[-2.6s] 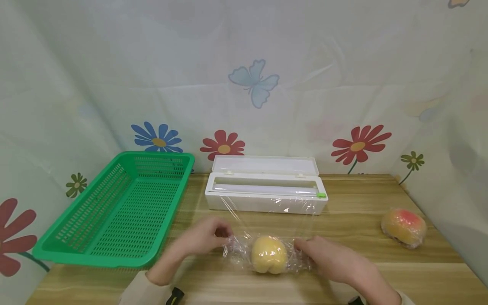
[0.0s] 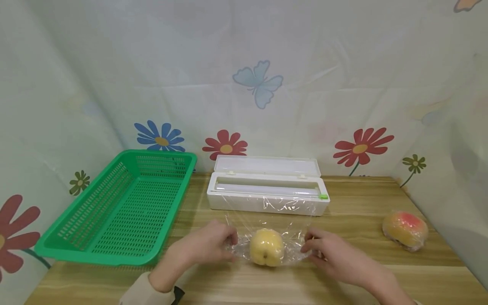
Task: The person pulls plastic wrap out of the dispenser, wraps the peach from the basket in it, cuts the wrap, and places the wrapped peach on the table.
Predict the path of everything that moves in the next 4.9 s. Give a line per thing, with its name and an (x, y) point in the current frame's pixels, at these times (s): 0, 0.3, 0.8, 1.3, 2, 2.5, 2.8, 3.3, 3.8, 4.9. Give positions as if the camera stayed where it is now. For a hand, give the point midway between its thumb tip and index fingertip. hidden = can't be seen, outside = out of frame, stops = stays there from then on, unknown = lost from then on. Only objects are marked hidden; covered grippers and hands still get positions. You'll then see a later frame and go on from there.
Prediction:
yellow and red peach: (267, 247) (267, 247) (267, 243) (267, 234) (268, 232) (267, 239) (267, 246) (266, 239) (268, 233) (269, 222)
clear plastic wrap sheet: (268, 230) (268, 231) (268, 228) (268, 224) (269, 223) (269, 226) (268, 228) (268, 223) (269, 219) (269, 215)
left hand: (239, 250) (236, 246) (237, 236) (238, 226) (239, 224) (245, 233) (248, 238) (249, 236) (265, 232) (267, 221)
right hand: (307, 253) (307, 247) (308, 247) (308, 239) (307, 235) (306, 243) (287, 249) (276, 238) (276, 228) (279, 221)

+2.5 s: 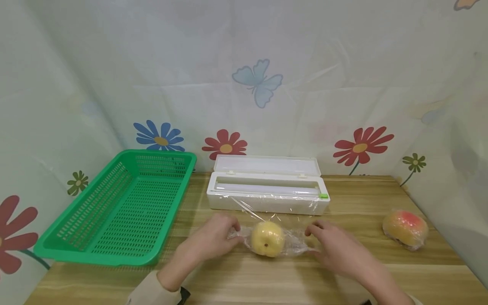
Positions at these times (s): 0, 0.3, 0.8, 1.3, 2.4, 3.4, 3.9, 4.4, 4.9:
yellow and red peach: (268, 239) (267, 246) (266, 239) (268, 233) (269, 222) (268, 219) (270, 220) (271, 222) (272, 223)
clear plastic wrap sheet: (269, 225) (268, 228) (268, 223) (269, 219) (270, 215) (271, 214) (274, 216) (277, 219) (279, 220)
left hand: (245, 233) (248, 237) (249, 236) (266, 232) (267, 221) (266, 218) (270, 219) (271, 216) (278, 213)
right hand: (307, 242) (287, 249) (276, 238) (277, 227) (279, 221) (281, 221) (303, 199) (321, 191) (319, 194)

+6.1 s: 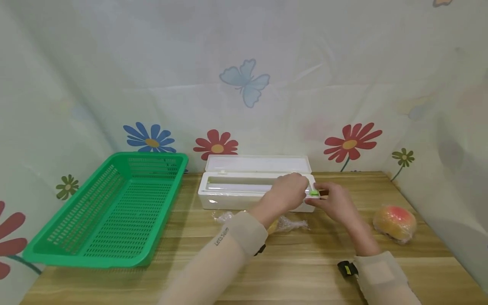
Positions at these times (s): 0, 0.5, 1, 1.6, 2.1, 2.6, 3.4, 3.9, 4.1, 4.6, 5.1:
green cutter slider: (314, 192) (314, 192) (314, 193) (313, 193) (313, 193) (294, 193) (258, 191) (237, 192) (232, 192) hidden hidden
left hand: (305, 192) (311, 189) (316, 192) (313, 191) (310, 191) (293, 189) (260, 190) (239, 190) (235, 191) (236, 190) (224, 188)

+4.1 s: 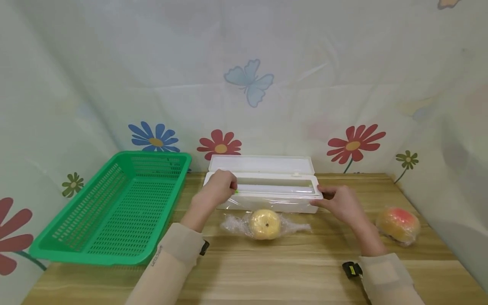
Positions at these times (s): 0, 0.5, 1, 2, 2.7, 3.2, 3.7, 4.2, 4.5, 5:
yellow and red peach: (265, 225) (265, 225) (265, 225) (265, 225) (266, 237) (265, 238) (264, 241) (263, 240) (263, 239) (258, 237)
clear plastic wrap sheet: (265, 221) (265, 221) (265, 221) (265, 221) (267, 230) (268, 234) (267, 238) (266, 236) (266, 234) (257, 234)
green cutter slider: (236, 191) hidden hidden (206, 189) stops
left hand: (238, 191) (239, 189) (227, 188) (253, 210) (272, 236) (273, 232) (271, 234) (269, 233) (268, 229) (266, 222)
right hand: (315, 194) (315, 194) (316, 193) (315, 193) (315, 193) (317, 191) (319, 188) (321, 181) (301, 201) (280, 233)

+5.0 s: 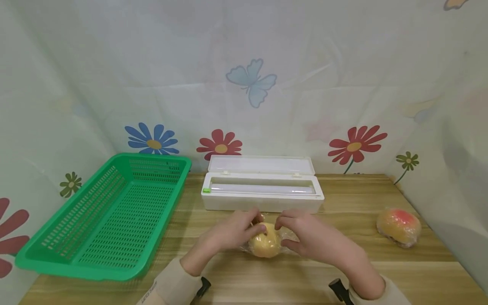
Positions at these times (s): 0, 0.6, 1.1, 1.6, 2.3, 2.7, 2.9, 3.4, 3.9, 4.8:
yellow and red peach: (265, 241) (265, 236) (265, 235) (266, 241) (266, 248) (265, 245) (266, 244) (268, 231) (268, 224) (266, 217)
clear plastic wrap sheet: (265, 239) (265, 235) (264, 235) (264, 241) (264, 247) (264, 245) (266, 245) (270, 235) (270, 229) (266, 216)
left hand: (268, 224) (268, 231) (266, 225) (265, 229) (260, 229) (251, 220) (247, 235) (256, 218) (261, 209) (262, 197)
right hand: (282, 235) (279, 235) (279, 233) (276, 236) (271, 244) (270, 238) (272, 238) (274, 227) (273, 222) (269, 216)

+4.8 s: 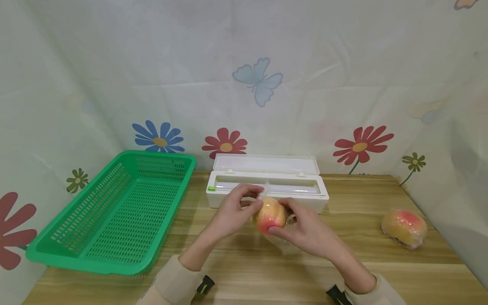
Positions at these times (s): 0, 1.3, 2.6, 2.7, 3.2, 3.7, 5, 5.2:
yellow and red peach: (271, 216) (270, 211) (269, 215) (269, 215) (258, 199) (258, 194) (265, 196) (266, 197)
clear plastic wrap sheet: (271, 215) (270, 211) (269, 215) (269, 215) (262, 199) (267, 193) stops
left hand: (267, 196) (277, 208) (275, 209) (274, 209) (262, 190) (258, 185) (266, 189) (267, 191)
right hand: (273, 215) (277, 209) (274, 213) (274, 212) (291, 196) (274, 215) (284, 194) (282, 195)

